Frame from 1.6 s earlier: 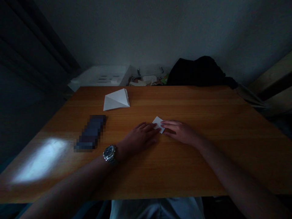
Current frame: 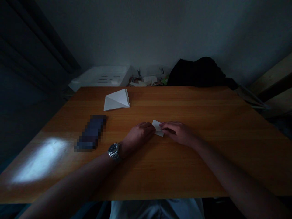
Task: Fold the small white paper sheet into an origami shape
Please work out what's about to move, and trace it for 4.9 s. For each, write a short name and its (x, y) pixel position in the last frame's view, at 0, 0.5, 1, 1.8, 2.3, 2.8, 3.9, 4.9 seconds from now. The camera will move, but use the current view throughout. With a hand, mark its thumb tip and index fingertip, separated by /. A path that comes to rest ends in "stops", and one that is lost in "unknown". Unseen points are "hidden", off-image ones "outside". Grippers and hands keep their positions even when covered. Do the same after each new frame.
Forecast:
left hand: (155, 133)/(155, 133) (154, 133)/(154, 133) (154, 134)/(156, 130) (154, 136)/(156, 128) (154, 136)/(156, 127) (155, 138)/(159, 129) (153, 135)/(154, 130) (156, 139)/(159, 132)

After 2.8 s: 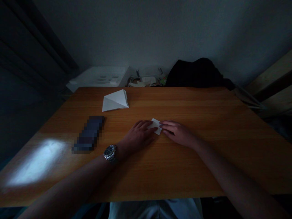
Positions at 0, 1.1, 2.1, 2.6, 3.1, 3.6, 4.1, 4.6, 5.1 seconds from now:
small folded white paper: (156, 127) (155, 128) (158, 130) stops
left hand: (154, 138)/(158, 129) (152, 135)/(153, 130) (154, 139)/(158, 133) (157, 145)/(161, 136) (158, 146)/(165, 134) (157, 145)/(164, 135) stops
right hand: (165, 131)/(158, 128) (164, 132)/(158, 128) (164, 129)/(161, 129) (164, 127)/(164, 127) (164, 126)/(164, 127) stops

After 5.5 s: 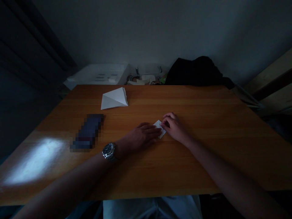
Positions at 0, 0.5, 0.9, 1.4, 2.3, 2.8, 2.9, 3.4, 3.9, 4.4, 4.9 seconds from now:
left hand: (157, 141)/(163, 134) (154, 147)/(162, 142) (154, 145)/(164, 135) (155, 146)/(164, 139) (157, 147)/(164, 136) (156, 148)/(164, 138) (156, 148)/(164, 138) (155, 148)/(163, 139) (155, 147)/(163, 139) (154, 148)/(163, 142) (156, 148)/(163, 138)
right hand: (162, 123)/(163, 125) (162, 124)/(163, 124) (162, 124)/(164, 125) (162, 124)/(164, 125) (162, 123)/(163, 123) (161, 129)/(161, 119) (161, 129)/(161, 119) (161, 130)/(161, 119) (163, 122)/(160, 116) stops

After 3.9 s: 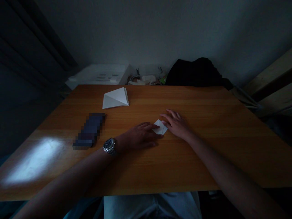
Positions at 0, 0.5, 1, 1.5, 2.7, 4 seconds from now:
left hand: (155, 146)/(163, 138) (155, 147)/(163, 141) (156, 147)/(163, 137) (156, 146)/(164, 136) (156, 146)/(163, 136) (149, 130)/(151, 127)
right hand: (163, 122)/(160, 116) (163, 121)/(161, 115) (163, 122)/(161, 115) (161, 124)/(161, 115) (164, 121)/(160, 115) (162, 131)/(157, 128)

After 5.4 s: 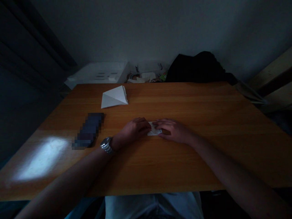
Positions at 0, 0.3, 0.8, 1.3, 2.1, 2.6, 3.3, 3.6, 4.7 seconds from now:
left hand: (150, 130)/(150, 130) (151, 130)/(150, 131) (150, 126)/(151, 125) (151, 127)/(153, 125) (154, 133)/(156, 128) (157, 138)/(161, 131) stops
right hand: (159, 136)/(154, 131) (159, 135)/(154, 130) (159, 133)/(154, 131) (162, 129)/(155, 130) (163, 128)/(156, 126) (165, 126)/(157, 123) stops

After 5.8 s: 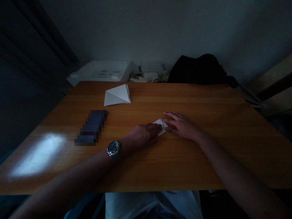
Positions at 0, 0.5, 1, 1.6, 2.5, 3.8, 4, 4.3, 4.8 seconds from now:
left hand: (159, 139)/(162, 131) (158, 139)/(163, 130) (155, 135)/(163, 130) (155, 135)/(163, 130) (156, 137)/(163, 130) (152, 134)/(160, 130) stops
right hand: (165, 129)/(160, 119) (165, 130)/(160, 120) (163, 128)/(160, 119) (162, 127)/(160, 119) (168, 130)/(161, 124) (168, 130)/(160, 123) (168, 130)/(160, 123) (169, 128)/(161, 125) (168, 124)/(161, 120)

